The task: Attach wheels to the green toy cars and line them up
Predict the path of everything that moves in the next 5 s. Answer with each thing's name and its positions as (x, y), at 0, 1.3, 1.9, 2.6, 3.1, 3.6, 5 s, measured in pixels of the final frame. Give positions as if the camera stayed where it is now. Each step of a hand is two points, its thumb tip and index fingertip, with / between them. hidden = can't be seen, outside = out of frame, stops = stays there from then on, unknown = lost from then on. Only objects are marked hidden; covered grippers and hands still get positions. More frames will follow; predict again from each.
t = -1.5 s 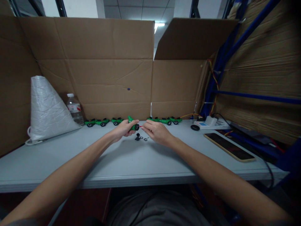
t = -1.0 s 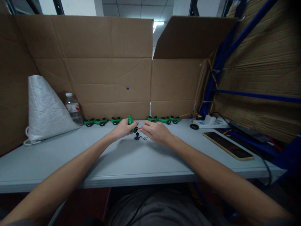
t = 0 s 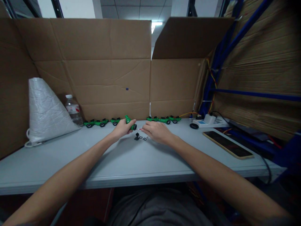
green toy car body: (130, 123) (131, 121) (131, 120) (131, 122) (134, 125) (139, 125) (135, 119)
small red screwdriver: (142, 129) (141, 121) (142, 120) (140, 126) (142, 132) hidden (145, 124)
black toy wheel: (135, 127) (136, 119) (137, 119) (135, 127) (137, 133) hidden (141, 120)
left hand: (137, 120)/(132, 127) (137, 114)/(135, 123) (137, 115)/(135, 122) (137, 122)/(132, 126) (139, 127)/(133, 129) (142, 129)/(139, 122) (141, 117)/(138, 125)
right hand: (142, 130)/(145, 131) (146, 124)/(143, 124) (143, 123)/(143, 125) (141, 128)/(143, 131) (142, 133)/(145, 133) (143, 134)/(146, 132) (140, 124)/(141, 118)

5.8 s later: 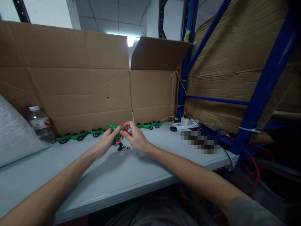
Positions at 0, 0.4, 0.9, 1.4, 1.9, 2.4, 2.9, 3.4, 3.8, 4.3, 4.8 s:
small red screwdriver: (127, 133) (127, 134) (127, 135) (128, 134) (125, 140) (122, 148) (128, 144) (128, 132) (123, 135) (122, 139) (124, 141)
black toy wheel: (123, 131) (123, 131) (123, 132) (123, 132) (123, 136) (122, 141) (125, 144) (128, 147) stops
left hand: (122, 127)/(121, 136) (121, 127)/(120, 135) (121, 127)/(118, 137) (121, 128)/(119, 138) (123, 130)/(120, 140) (118, 129)/(112, 138) (116, 126)/(114, 134) (115, 126)/(114, 134) (117, 126)/(116, 135) (120, 130)/(117, 138) (121, 133)/(117, 141)
right hand: (122, 132)/(124, 128) (122, 135)/(122, 130) (120, 136)/(123, 128) (122, 136)/(123, 131) (124, 142)/(122, 136) (123, 148)/(120, 141) (125, 148)/(128, 146) (123, 134)/(126, 137) (123, 136)/(125, 139) (121, 140)/(123, 142) (120, 142)/(124, 144)

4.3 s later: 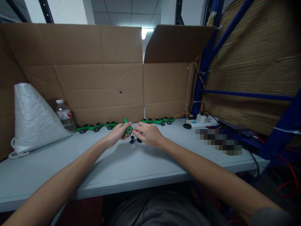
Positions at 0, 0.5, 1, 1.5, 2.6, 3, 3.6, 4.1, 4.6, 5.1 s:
green toy car body: (127, 128) (128, 129) (120, 122) (121, 122) (120, 123) (125, 126) (129, 128) (128, 128) (126, 129) (125, 125)
small red screwdriver: (135, 132) (136, 134) (139, 134) hidden hidden (138, 126) (135, 128) stops
left hand: (133, 122)/(130, 131) (134, 125)/(129, 133) (132, 124)/(126, 124) (129, 124)/(125, 120) (126, 120)/(125, 128) (126, 120)/(127, 129) (132, 122)/(132, 131) (132, 126)/(128, 133) (130, 124)/(127, 133) (128, 119)/(125, 132)
right hand: (133, 132)/(135, 134) (132, 134)/(136, 136) (139, 136)/(141, 138) (138, 134)/(140, 135) (141, 135)/(143, 136) (140, 126)/(138, 129) (137, 129)/(134, 131) (134, 133)/(134, 135) (134, 131)/(134, 133) (133, 131)/(134, 132)

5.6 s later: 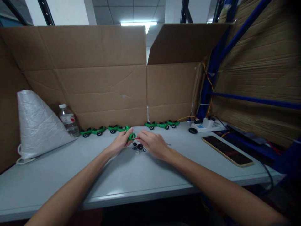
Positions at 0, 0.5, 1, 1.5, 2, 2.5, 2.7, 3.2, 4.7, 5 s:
green toy car body: (130, 134) (131, 135) (130, 137) (131, 138) (131, 138) (131, 136) (131, 137) (132, 137) (134, 139) (134, 140)
left hand: (134, 129)/(130, 140) (136, 129)/(131, 139) (136, 132)/(132, 139) (136, 133)/(131, 142) (136, 133)/(132, 141) (137, 131)/(133, 138) (136, 132)/(132, 140) (137, 132)/(132, 139) (140, 137)/(135, 143) (140, 137)/(135, 144)

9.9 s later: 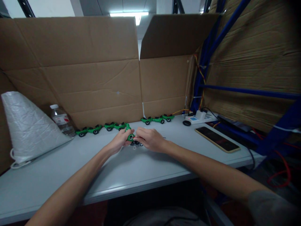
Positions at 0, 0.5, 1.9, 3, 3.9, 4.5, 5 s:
small red screwdriver: (136, 136) (139, 135) (141, 136) (142, 135) (123, 164) (137, 137) (140, 140)
left hand: (136, 129)/(132, 136) (136, 129)/(132, 135) (138, 132)/(134, 138) (137, 129)/(132, 134) (133, 134)/(127, 134) (133, 142)/(129, 135) (133, 140)/(129, 132)
right hand: (136, 139)/(138, 140) (135, 139)/(140, 140) (136, 140)/(142, 141) (136, 138)/(145, 137) (122, 167)/(122, 162) (140, 139)/(139, 139) (141, 140)/(141, 140)

